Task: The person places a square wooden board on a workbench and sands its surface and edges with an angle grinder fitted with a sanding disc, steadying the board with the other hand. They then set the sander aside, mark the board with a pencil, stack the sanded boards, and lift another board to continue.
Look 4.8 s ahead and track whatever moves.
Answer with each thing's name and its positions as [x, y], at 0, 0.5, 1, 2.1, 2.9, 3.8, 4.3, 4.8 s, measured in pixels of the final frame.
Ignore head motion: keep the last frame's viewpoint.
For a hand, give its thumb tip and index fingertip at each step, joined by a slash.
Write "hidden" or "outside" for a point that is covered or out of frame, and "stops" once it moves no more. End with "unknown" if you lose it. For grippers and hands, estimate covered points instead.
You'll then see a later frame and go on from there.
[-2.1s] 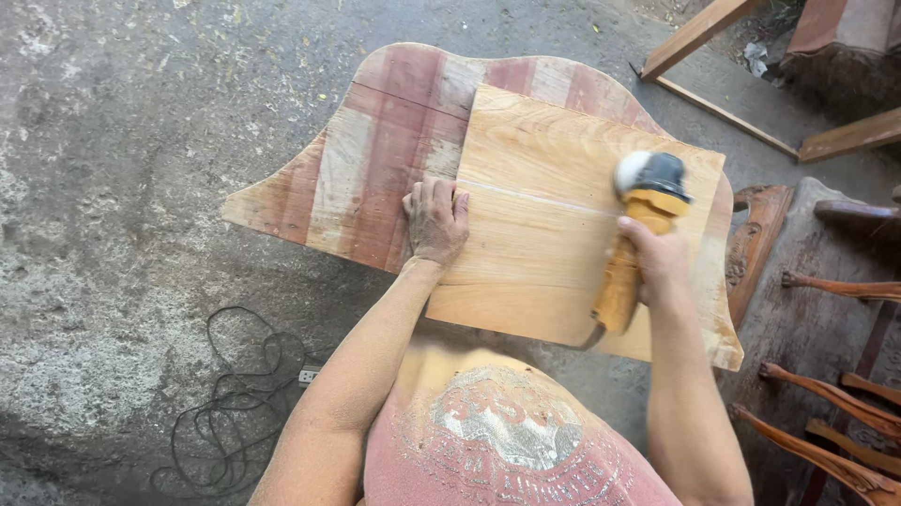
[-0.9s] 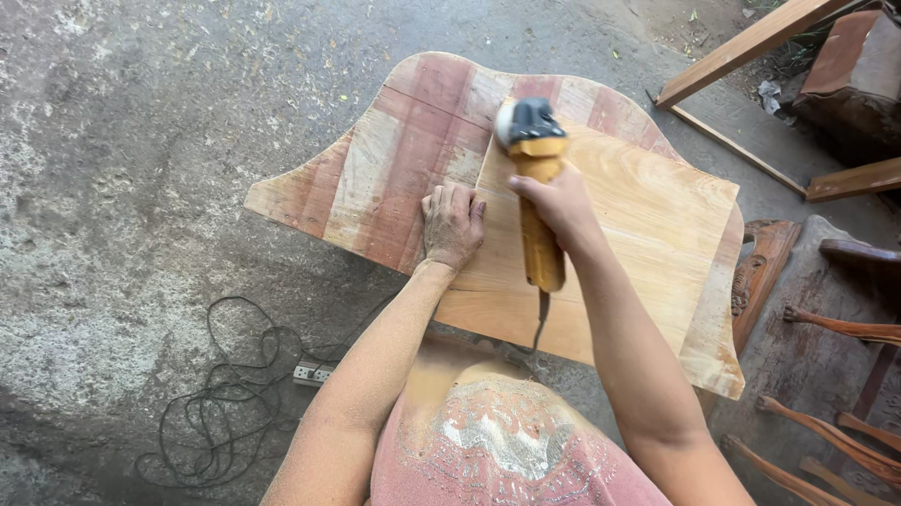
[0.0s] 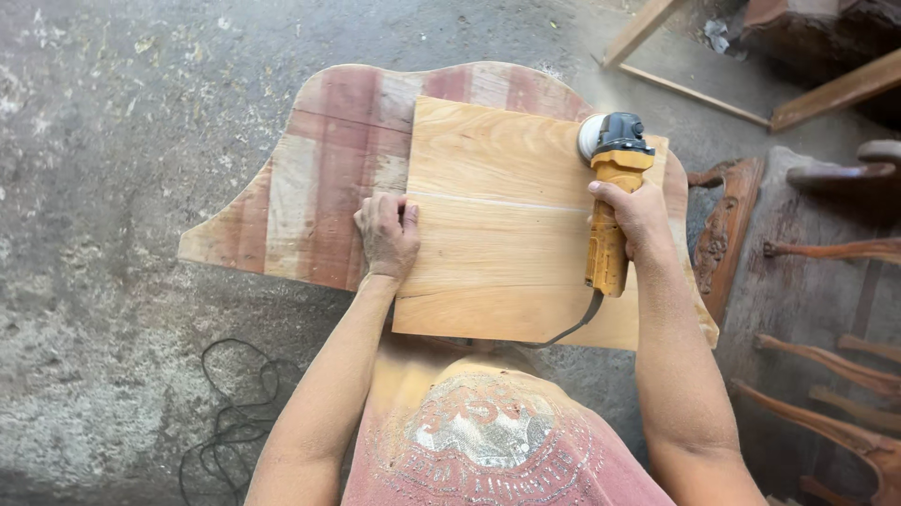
yellow angle grinder with sanding disc: [615, 197] [569, 197] [618, 191] [599, 206] [588, 233] [614, 288] [611, 318] [614, 339]
left hand: [416, 206]/[408, 206] [504, 256]/[466, 195] [614, 266]/[579, 179] [611, 286]/[576, 202] [602, 317]/[564, 232] [600, 361]/[576, 273] [596, 392]/[572, 300] [602, 416]/[574, 328]
right hand: [596, 186]/[609, 178] [550, 187]/[555, 188] [587, 176]/[590, 184] [579, 196]/[591, 202] [571, 227]/[578, 232] [587, 271]/[587, 282] [586, 301]/[584, 310] [587, 328]/[592, 328]

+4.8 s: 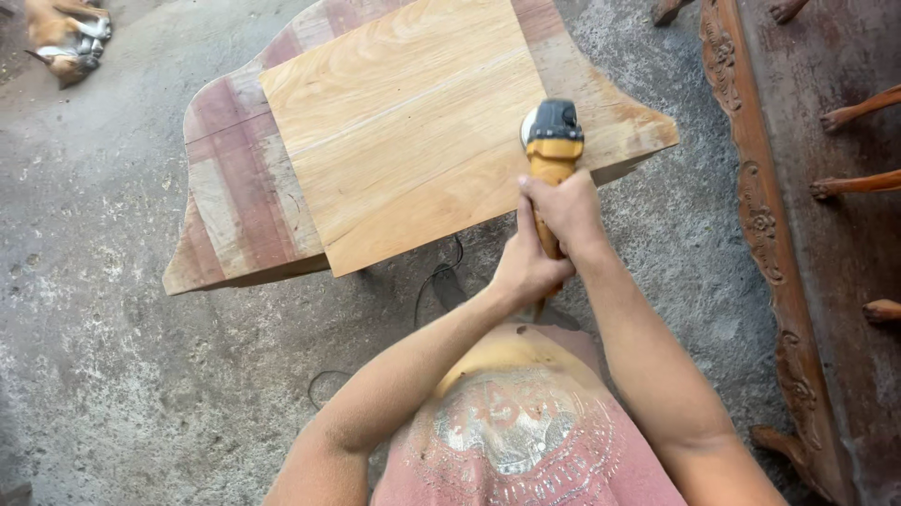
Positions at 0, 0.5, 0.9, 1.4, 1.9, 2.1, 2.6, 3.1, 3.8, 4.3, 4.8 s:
yellow angle grinder with sanding disc: [552, 180] [543, 228] [496, 258] [402, 293] [584, 231] [517, 234] [415, 240] [583, 186] [423, 202] [399, 230] [403, 187]
left hand: [571, 261]/[509, 192] [577, 306]/[508, 244] [535, 328]/[459, 271] [472, 330]/[401, 307] [612, 317]/[545, 247] [565, 314]/[494, 258] [482, 286]/[402, 262] [605, 274]/[537, 202] [476, 259]/[409, 231] [467, 270]/[394, 255] [467, 238]/[392, 217]
right hand: [517, 184]/[538, 185] [516, 236]/[541, 222] [469, 267]/[489, 254] [387, 311]/[409, 281] [553, 239]/[563, 230] [497, 249]/[508, 238] [397, 259]/[412, 232] [554, 192]/[564, 187] [394, 226]/[410, 202] [373, 256]/[391, 227] [394, 209]/[403, 187]

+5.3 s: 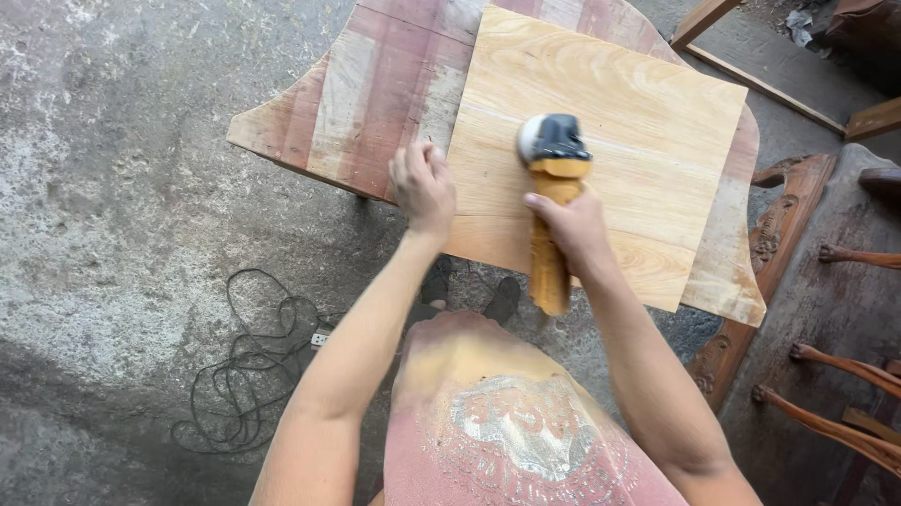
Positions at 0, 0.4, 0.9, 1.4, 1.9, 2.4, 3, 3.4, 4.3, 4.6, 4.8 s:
yellow angle grinder with sanding disc: [556, 201] [546, 190] [696, 236] [507, 92] [727, 163] [775, 263] [596, 173] [378, 172] [379, 92] [401, 102] [410, 99]
square light wooden board: [591, 157] [589, 161] [589, 164] [593, 169] [580, 168] [586, 162] [586, 162] [586, 162] [627, 172] [847, 246] [875, 290]
left hand: [447, 158]/[444, 159] [446, 152]/[444, 153] [468, 154]/[445, 151] [465, 156]/[447, 153] [458, 155]/[441, 149] [627, 346]/[693, 316] [541, 308]/[564, 257] [391, 248]/[418, 203] [388, 146]/[354, 111] [403, 153]/[370, 118] [409, 151]/[376, 112]
right hand: [532, 199]/[545, 188] [521, 194]/[537, 178] [668, 219]/[678, 217] [487, 97]/[506, 85] [710, 148]/[721, 149] [756, 247]/[762, 238] [557, 178]/[576, 153] [348, 202]/[379, 153] [681, 273]/[684, 259] outside outside

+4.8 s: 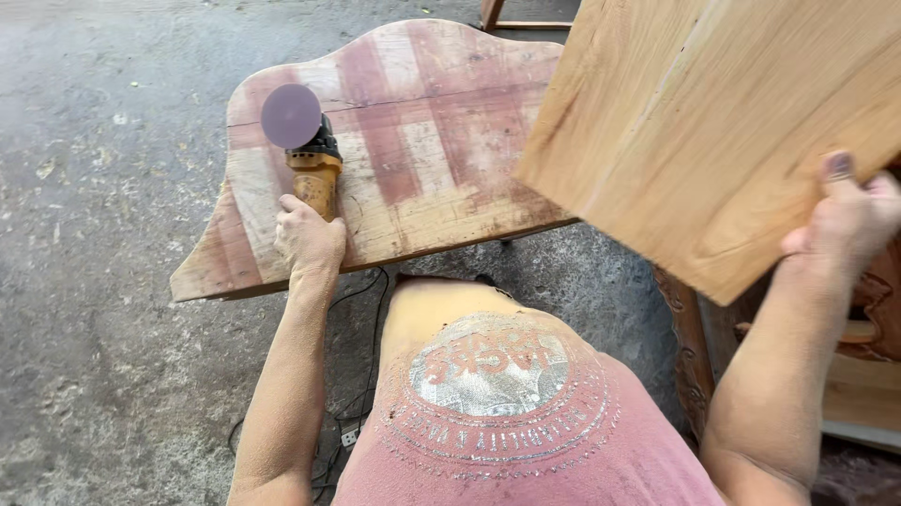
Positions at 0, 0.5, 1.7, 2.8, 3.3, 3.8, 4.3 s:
yellow angle grinder with sanding disc: [314, 177] [316, 180] [313, 182] [299, 202] stops
square light wooden board: [725, 119] [603, 175] [560, 166] [560, 166] [560, 166] [560, 166] [543, 171]
black pencil with yellow end: hidden hidden hidden hidden hidden outside [779, 121]
left hand: [337, 220]/[290, 204] [339, 218]/[278, 192] [342, 225]/[277, 178] [513, 268]/[507, 259] [639, 223]/[629, 209] [653, 247]/[639, 228] [562, 272]/[540, 261]
right hand: [834, 147]/[833, 152] [657, 229]/[643, 230] [548, 286]/[559, 279] [622, 296]/[626, 300] [796, 215]/[809, 212] outside [788, 127]/[796, 120]

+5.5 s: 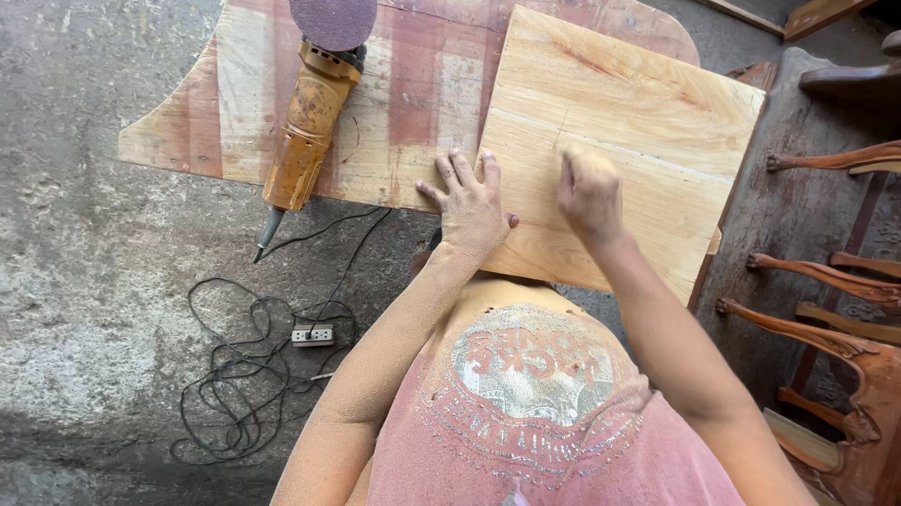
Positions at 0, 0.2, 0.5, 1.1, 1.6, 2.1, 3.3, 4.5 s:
square light wooden board: [617, 157] [614, 156] [610, 154] [601, 172] [658, 187] [724, 295] [741, 253] [742, 261]
black pencil with yellow end: [594, 171] [537, 161] [597, 153] [675, 235] [758, 394] [688, 489] [805, 417] [834, 347]
left hand: [517, 219]/[485, 152] [515, 219]/[484, 152] [515, 222]/[483, 153] [516, 260]/[549, 228] [589, 262]/[609, 232] [721, 357]/[724, 348] [676, 247]/[682, 248] [667, 273]/[673, 265]
right hand: [566, 155]/[562, 155] [544, 173]/[542, 165] [601, 154]/[596, 147] [671, 236]/[672, 226] [762, 408]/[768, 398] [690, 496]/[696, 490] [792, 395]/[812, 395] [803, 316]/[828, 323]

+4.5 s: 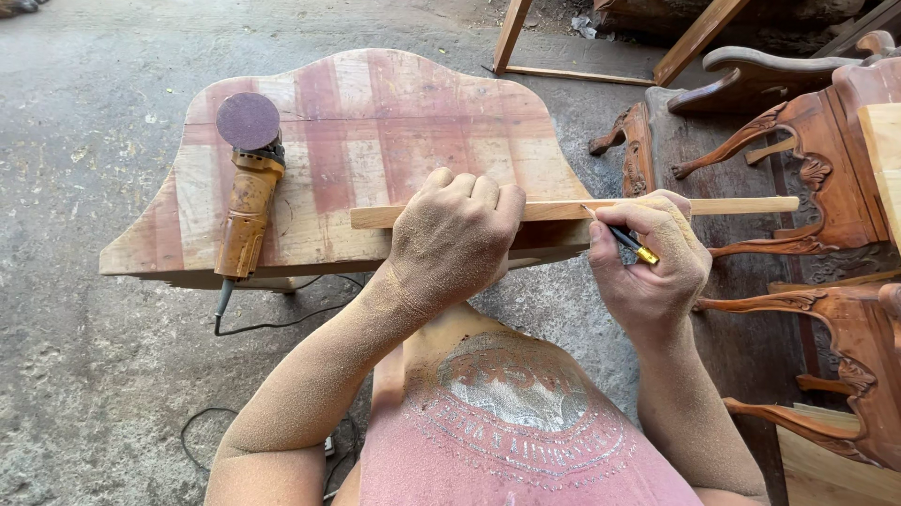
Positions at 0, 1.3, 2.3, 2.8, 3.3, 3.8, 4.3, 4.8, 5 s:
square light wooden board: [570, 211] [569, 214] [572, 173] [642, 206] [856, 349] outside outside outside outside
black pencil with yellow end: [622, 236] [630, 238] [718, 328] [752, 456] outside outside outside outside outside
square light wooden board: [886, 162] [886, 162] [886, 162] [886, 162] [886, 162] [886, 162] [886, 162] [886, 162] outside
left hand: [500, 227]/[493, 215] [502, 230]/[496, 218] [489, 148]/[481, 140] [575, 182]/[543, 158] [714, 265]/[696, 251] [873, 328]/[846, 329] outside/[892, 331] [816, 232]/[900, 227] [865, 169]/outside
right hand: [595, 222]/[605, 218] [601, 222]/[609, 221] [701, 310]/[710, 309] [743, 438]/[753, 438] [813, 499]/[820, 498] outside outside outside outside

